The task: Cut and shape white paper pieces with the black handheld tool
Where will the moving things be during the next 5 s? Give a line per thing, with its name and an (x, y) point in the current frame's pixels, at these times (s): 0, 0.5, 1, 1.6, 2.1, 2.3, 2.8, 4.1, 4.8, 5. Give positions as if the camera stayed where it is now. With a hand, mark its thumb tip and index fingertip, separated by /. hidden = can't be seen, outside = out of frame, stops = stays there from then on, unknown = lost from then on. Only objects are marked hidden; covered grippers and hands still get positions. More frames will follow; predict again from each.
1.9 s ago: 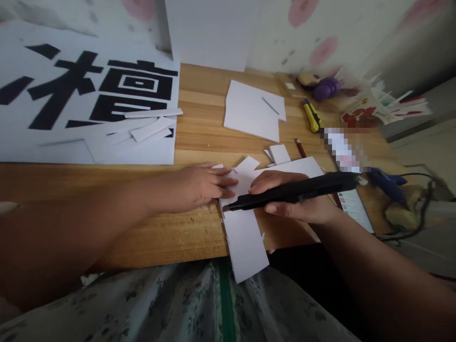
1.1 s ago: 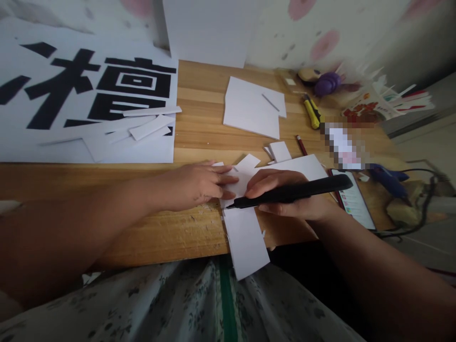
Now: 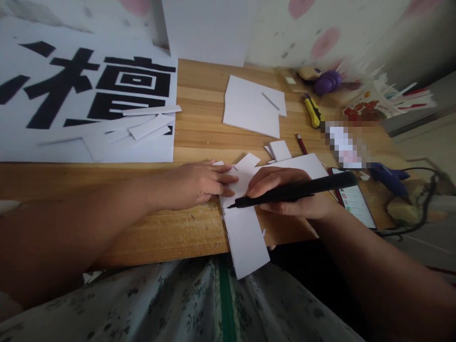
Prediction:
black utility knife: (295, 191) (294, 192) (294, 193) (298, 190) (306, 187) (310, 188) (351, 199) (301, 186) stops
left hand: (215, 194)/(233, 197) (215, 194)/(232, 198) (217, 195)/(229, 199) (220, 194)/(230, 200) (219, 193)/(230, 199) (218, 193)/(231, 196) (221, 197)/(231, 194) (217, 193)/(227, 206) stops
right hand: (261, 210)/(251, 199) (260, 209)/(252, 201) (270, 210)/(258, 199) (282, 208)/(261, 196) (284, 204)/(269, 193) (286, 204)/(270, 194) (318, 199)/(312, 184) (270, 202)/(264, 190) (272, 202)/(262, 191) (275, 202)/(262, 189)

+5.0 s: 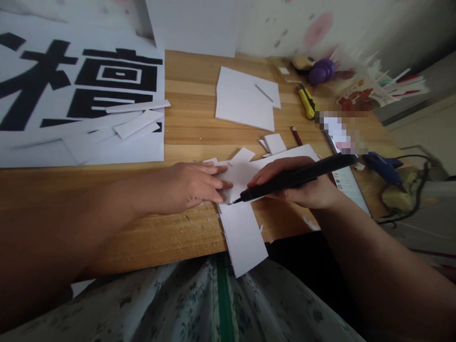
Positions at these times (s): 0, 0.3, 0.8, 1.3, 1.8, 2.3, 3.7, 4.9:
black utility knife: (295, 178) (296, 178) (308, 178) (327, 187) (406, 193) (325, 211) (291, 241) (293, 250)
left hand: (206, 193)/(223, 205) (205, 192)/(225, 203) (206, 193)/(225, 201) (207, 193)/(223, 202) (209, 194)/(224, 201) (212, 194)/(226, 194) (213, 193)/(220, 191) (211, 191)/(222, 190)
right hand: (271, 197)/(257, 185) (271, 196)/(260, 185) (280, 195)/(271, 182) (288, 195)/(287, 184) (344, 196)/(343, 182) (272, 195)/(282, 189) (241, 208)/(245, 201) (248, 215)/(245, 207)

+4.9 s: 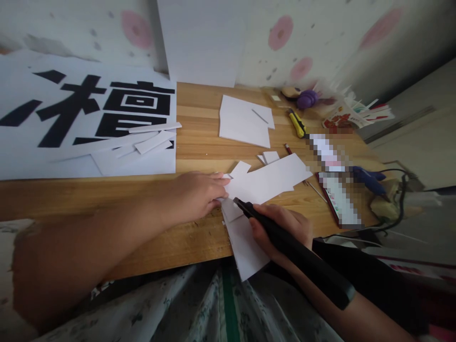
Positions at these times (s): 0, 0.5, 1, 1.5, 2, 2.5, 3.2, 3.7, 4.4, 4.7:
black utility knife: (291, 248) (294, 262) (300, 276) (293, 287) (310, 285) (315, 274) (321, 326) (302, 198) (285, 189) (285, 194)
long white foam board strip: (264, 184) (264, 184) (264, 184) (263, 184) (261, 181) (260, 181) (264, 213) (263, 226) stops
left hand: (217, 200)/(226, 199) (215, 200)/(225, 193) (215, 201)/(222, 197) (216, 199)/(223, 195) (214, 195)/(219, 191) (212, 195)/(223, 186) (207, 203)/(230, 193) (208, 180)/(219, 182) (211, 220)/(223, 182) (211, 221)/(223, 183)
right hand: (251, 220)/(249, 212) (255, 229)/(255, 220) (259, 238)/(259, 230) (261, 244)/(258, 237) (268, 246)/(266, 238) (271, 243)/(270, 228) (264, 324)/(237, 277) (262, 196)/(253, 184) (247, 192)/(240, 183) (247, 197)/(238, 186)

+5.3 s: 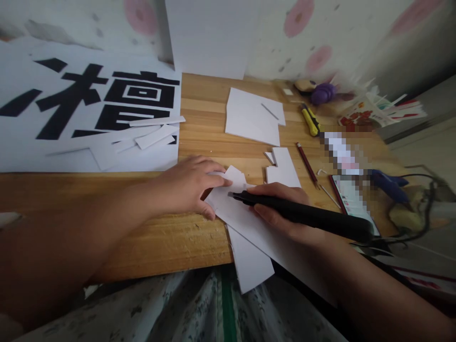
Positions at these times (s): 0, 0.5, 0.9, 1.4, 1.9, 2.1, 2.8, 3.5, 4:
black utility knife: (302, 214) (302, 221) (303, 226) (307, 231) (310, 235) (310, 236) (316, 245) (328, 258) (337, 269)
left hand: (214, 218)/(229, 183) (214, 217)/(229, 184) (213, 217)/(229, 184) (213, 216)/(229, 184) (213, 216)/(230, 185) (214, 215)/(231, 188) (213, 212)/(234, 198) stops
right hand: (256, 205)/(247, 196) (253, 208)/(248, 200) (257, 211)/(250, 202) (260, 214)/(253, 206) (261, 218)/(254, 208) (252, 222)/(244, 203) (259, 224)/(252, 212) (265, 231)/(259, 219) (270, 238)/(266, 227)

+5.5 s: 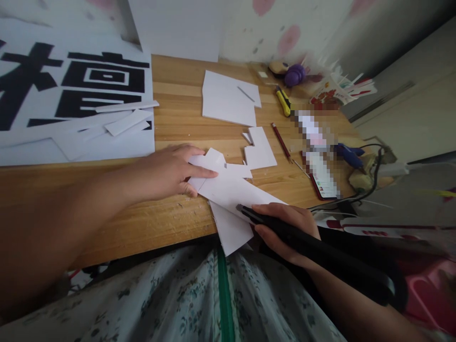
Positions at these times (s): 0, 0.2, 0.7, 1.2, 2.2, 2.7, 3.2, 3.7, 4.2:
black utility knife: (313, 250) (317, 255) (316, 271) (329, 258) (340, 255) (282, 174) (275, 175) (275, 188) (278, 199)
long white foam board strip: (249, 200) (250, 201) (250, 201) (250, 187) (244, 190) (249, 211) (247, 211) (248, 215) (249, 217)
left hand: (197, 192)/(212, 176) (197, 191)/(213, 175) (197, 193)/(213, 175) (195, 184)/(206, 165) (190, 183)/(203, 170) (193, 194)/(200, 180) (193, 191)/(202, 181) (197, 197)/(209, 175) (197, 195)/(210, 174)
right hand: (258, 226)/(252, 213) (258, 229)/(253, 215) (260, 235)/(256, 221) (267, 233)/(268, 219) (279, 224)/(279, 206) (233, 174)/(231, 166) (230, 178)/(225, 169) (229, 184)/(224, 177) (232, 193)/(230, 181)

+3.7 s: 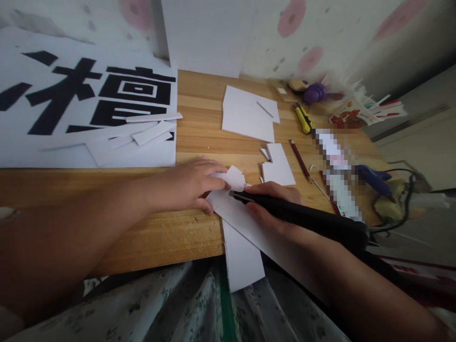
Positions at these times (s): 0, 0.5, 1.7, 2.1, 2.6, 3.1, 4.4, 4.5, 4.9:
black utility knife: (301, 216) (302, 227) (319, 263) (336, 282) (345, 275) (312, 250) (295, 212) (295, 211) (321, 221)
long white foam board strip: (265, 237) (265, 239) (260, 222) (259, 208) (260, 204) (255, 179) (248, 170) (249, 169) (238, 168)
white foam backing board: (242, 254) (242, 254) (242, 254) (242, 254) (242, 254) (256, 222) (242, 205) stops
left hand: (212, 212)/(225, 190) (211, 210)/(226, 188) (208, 207)/(224, 187) (205, 197)/(220, 177) (205, 199)/(215, 175) (203, 179)/(208, 157) (201, 177)/(201, 159) (206, 192)/(216, 174) (217, 206)/(225, 190)
right hand: (248, 203)/(244, 196) (250, 213)/(249, 200) (262, 234)/(259, 222) (271, 246)/(269, 235) (279, 240)/(276, 229) (273, 218)/(269, 206) (260, 194)/(258, 184) (261, 192)/(258, 183) (283, 189)/(279, 173)

